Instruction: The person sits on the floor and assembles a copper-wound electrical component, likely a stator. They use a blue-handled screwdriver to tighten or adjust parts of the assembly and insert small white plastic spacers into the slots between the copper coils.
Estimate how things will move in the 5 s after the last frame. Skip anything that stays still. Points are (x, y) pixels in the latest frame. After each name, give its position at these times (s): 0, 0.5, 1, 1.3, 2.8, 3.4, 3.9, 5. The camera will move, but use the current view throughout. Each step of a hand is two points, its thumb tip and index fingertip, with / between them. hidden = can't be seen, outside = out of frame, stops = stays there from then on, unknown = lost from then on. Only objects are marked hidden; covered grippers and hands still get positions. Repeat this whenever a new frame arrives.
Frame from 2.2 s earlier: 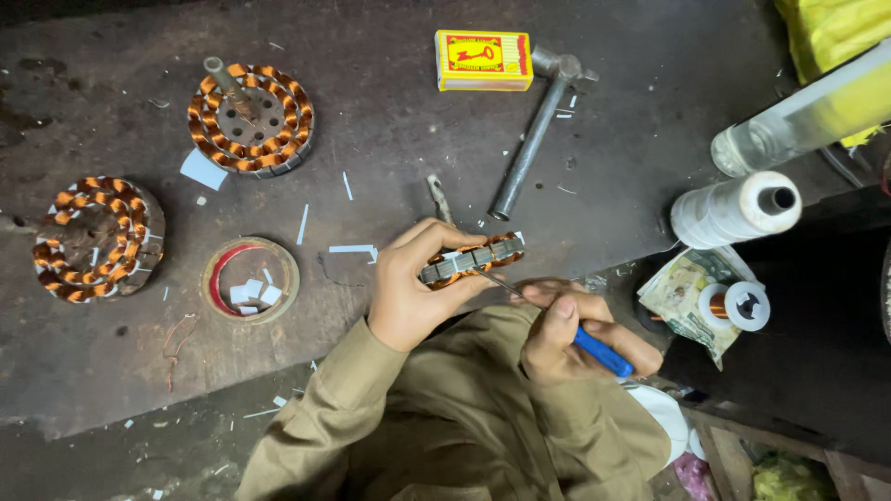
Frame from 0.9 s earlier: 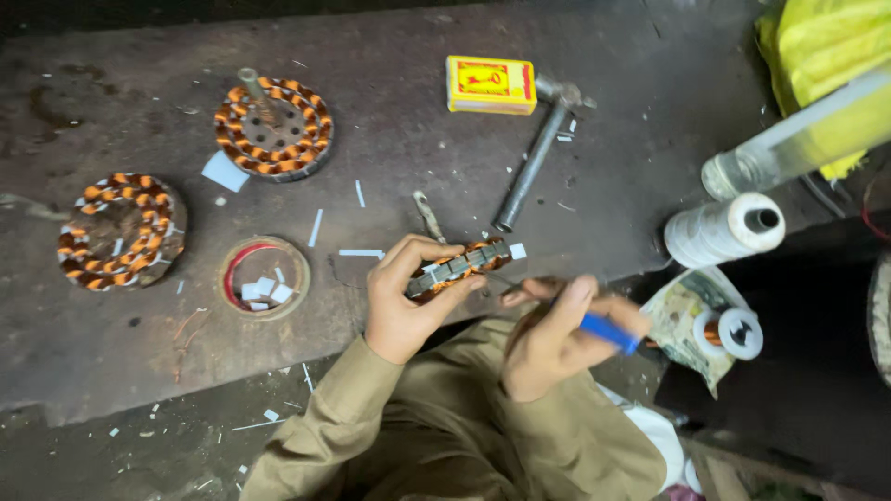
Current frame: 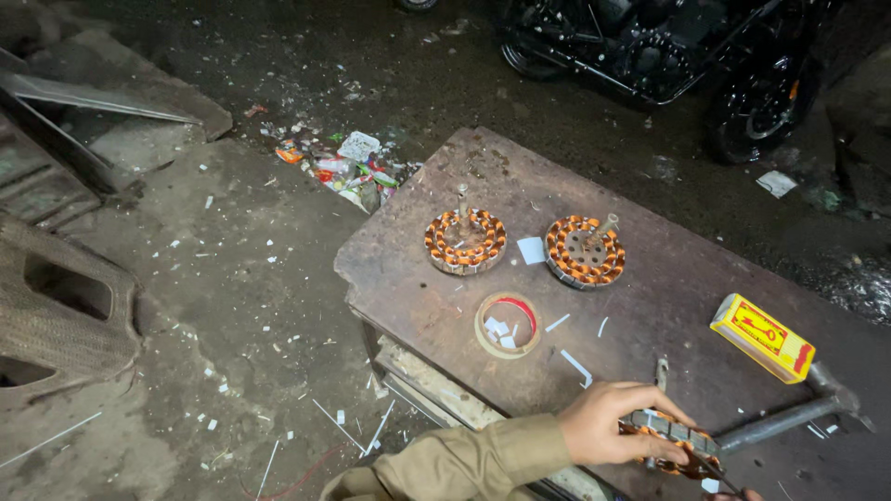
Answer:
copper-wound stator with metal shaft: (671, 440) (669, 440) (672, 454) (664, 454) (671, 458) (675, 468) (675, 458) (684, 459)
blue-handled screwdriver: (724, 480) (727, 485) (751, 487) outside outside outside outside outside
small white plastic spacer: (710, 486) (710, 486) (710, 486) (710, 486) (710, 486) (710, 486) (710, 486) (730, 498)
left hand: (677, 463)/(678, 428) (682, 465)/(674, 430) (676, 476)/(675, 439) (669, 478)/(678, 440) (674, 479)/(685, 446) (679, 494)/(686, 459) (683, 481)/(690, 445) (686, 476)/(692, 440)
right hand: (737, 446)/(706, 434) (758, 480)/(700, 488) (780, 454)/(764, 452) outside outside outside outside outside/(739, 493)

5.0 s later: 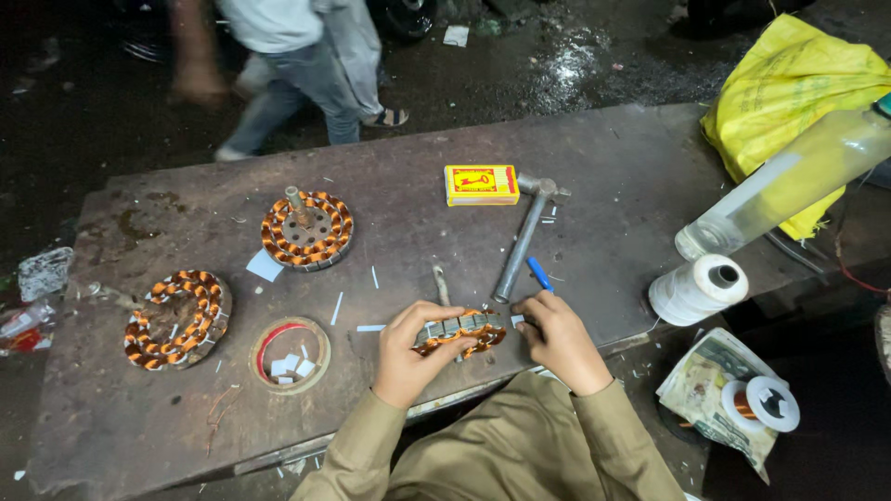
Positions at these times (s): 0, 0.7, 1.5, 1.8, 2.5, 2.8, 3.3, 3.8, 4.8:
small white plastic spacer: (517, 320) (497, 329) (465, 342) (465, 345) (461, 345) (462, 341) (462, 341) (472, 344) (478, 351)
right hand: (521, 327)/(518, 312) (520, 338)/(516, 331) (491, 364)/(473, 348) (497, 360)/(477, 350) (489, 361)/(467, 347) (484, 356)/(473, 346) (485, 378)/(460, 349) (495, 362)/(479, 347) (487, 348)/(486, 349)

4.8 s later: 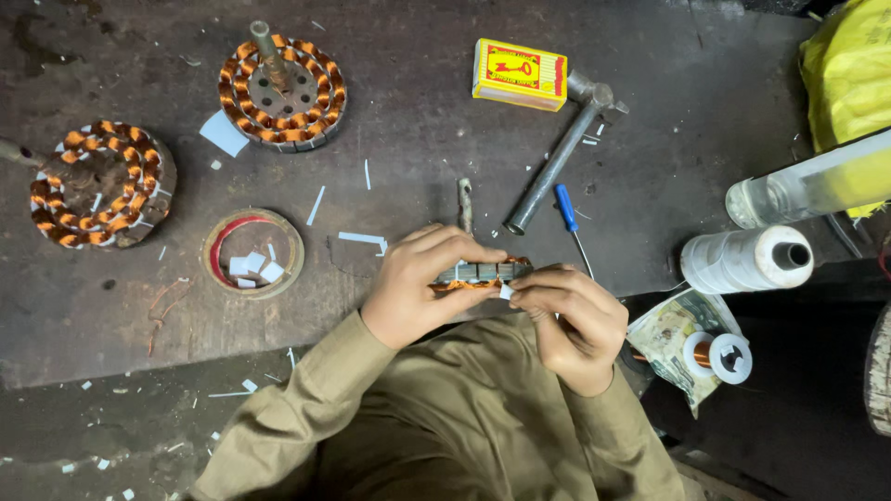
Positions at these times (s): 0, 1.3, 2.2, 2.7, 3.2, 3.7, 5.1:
copper-wound stator with metal shaft: (480, 274) (483, 271) (485, 266) (494, 264) (495, 264) (491, 251) (475, 230)
small white plastic spacer: (507, 292) (509, 284) (510, 270) (516, 270) hidden hidden hidden
left hand: (492, 291)/(495, 254) (498, 287)/(503, 255) (500, 283)/(509, 251) (508, 279)/(515, 245) (519, 274)/(520, 243) (506, 243)/(488, 213) (497, 218)/(470, 187)
right hand: (519, 291)/(521, 294) (534, 303)/(521, 290) (524, 307)/(512, 285) (532, 307)/(521, 287) (533, 313)/(524, 285) (536, 237)/(521, 217) (513, 202)/(502, 185)

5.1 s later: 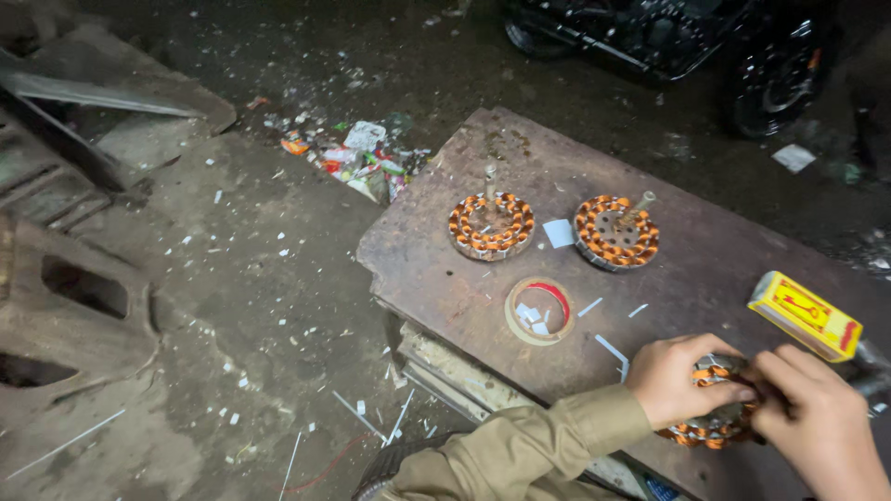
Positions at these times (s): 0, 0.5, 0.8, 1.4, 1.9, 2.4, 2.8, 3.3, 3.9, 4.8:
copper-wound stator with metal shaft: (714, 398) (708, 418) (730, 436) (722, 445) (723, 450) (721, 447) (719, 451) (722, 447) (713, 444) (726, 461)
left hand: (750, 397)/(727, 361) (721, 435)/(713, 396) (741, 458)/(740, 418) (742, 476)/(736, 426) (741, 484)/(735, 435) (743, 492)/(733, 440) (728, 491)/(733, 441) (725, 478)/(731, 433) (739, 467)/(736, 437) (739, 489)/(744, 445)
right hand: (762, 395)/(759, 375) (699, 451)/(754, 400) (707, 452)/(753, 415) (715, 484)/(743, 436) (721, 491)/(742, 443) (727, 493)/(739, 450) (719, 493)/(739, 449) (735, 496)/(734, 441) (700, 458)/(734, 428) (709, 475)/(753, 451)

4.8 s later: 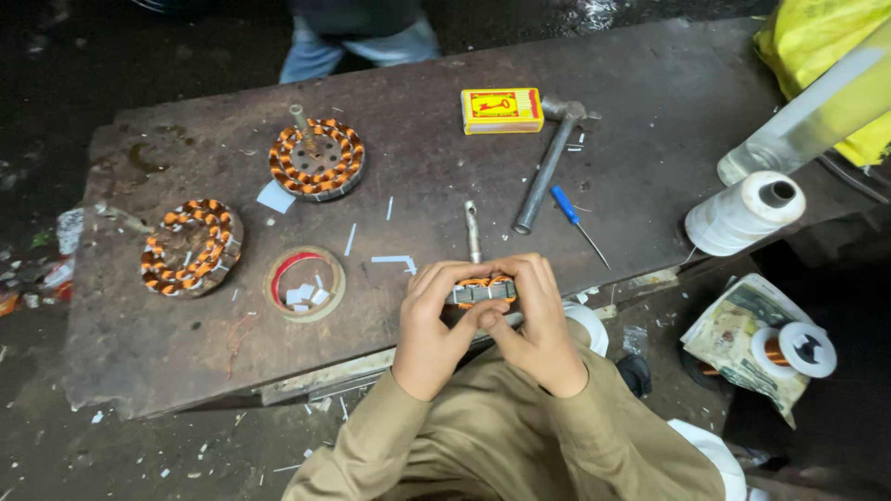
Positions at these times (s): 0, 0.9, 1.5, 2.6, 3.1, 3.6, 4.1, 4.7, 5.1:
copper-wound stator with metal shaft: (480, 291) (473, 279) (481, 258) (472, 252) (481, 262) (488, 261) (489, 260) stops
blue-handled screwdriver: (576, 223) (576, 223) (556, 200) (534, 330) (520, 350) (516, 355) (519, 352) (511, 339) (511, 346)
left hand: (499, 304)/(481, 269) (500, 306)/(475, 265) (496, 278)/(472, 241) (488, 276)/(467, 234) (503, 295)/(487, 252) (510, 294)/(491, 253) (510, 292)/(493, 253) (512, 289)/(496, 254) (514, 291)/(502, 256)
right hand: (477, 311)/(492, 266) (488, 307)/(491, 271) (583, 233)/(555, 212) (531, 334)/(515, 337) (521, 345)/(500, 369) (514, 349)/(498, 373) (519, 348)/(500, 378) (510, 333)/(498, 364) (510, 342)/(496, 369)

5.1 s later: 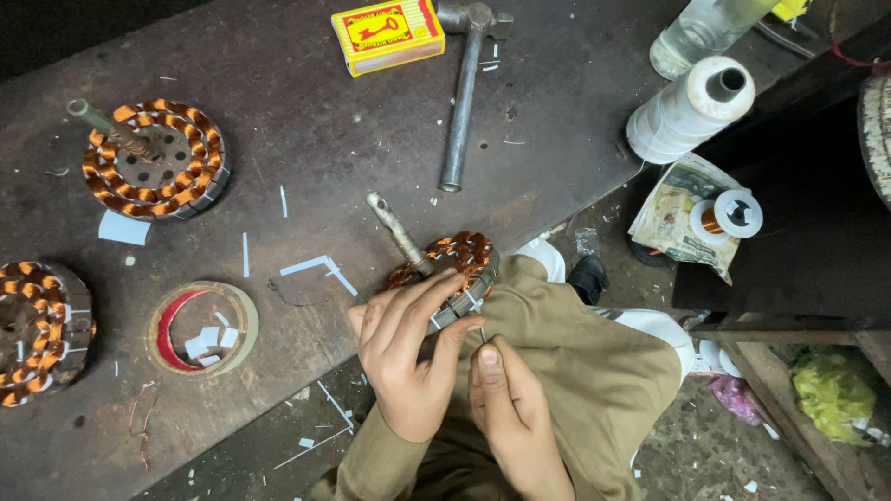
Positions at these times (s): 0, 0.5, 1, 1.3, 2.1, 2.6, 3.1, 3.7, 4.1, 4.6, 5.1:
copper-wound stator with metal shaft: (447, 283) (448, 281) (448, 279) (447, 278) (448, 278) (448, 275) (448, 280) (450, 284) (454, 279) (457, 292) (422, 279)
blue-handled screwdriver: (484, 335) (483, 336) (484, 335) (486, 333) (490, 340) (491, 337) (486, 334) (489, 338) (491, 336) (504, 226) (512, 155)
left hand: (479, 315)/(455, 278) (482, 316)/(455, 278) (485, 314)/(457, 278) (485, 312)/(459, 277) (489, 315)/(462, 275) (490, 314)/(464, 276) (489, 315)/(467, 281) (494, 323)/(469, 285) (496, 319)/(470, 285) (487, 324)/(465, 291) (441, 288)/(426, 264)
right hand: (486, 354)/(478, 386) (482, 351)/(480, 381) (485, 352)/(466, 375) (486, 351)/(460, 365) (491, 359)/(479, 383) (493, 356)/(472, 378) (488, 353)/(465, 369) (489, 358)/(472, 380) (495, 356)/(484, 391) (501, 362)/(491, 393) (482, 201)/(485, 178)

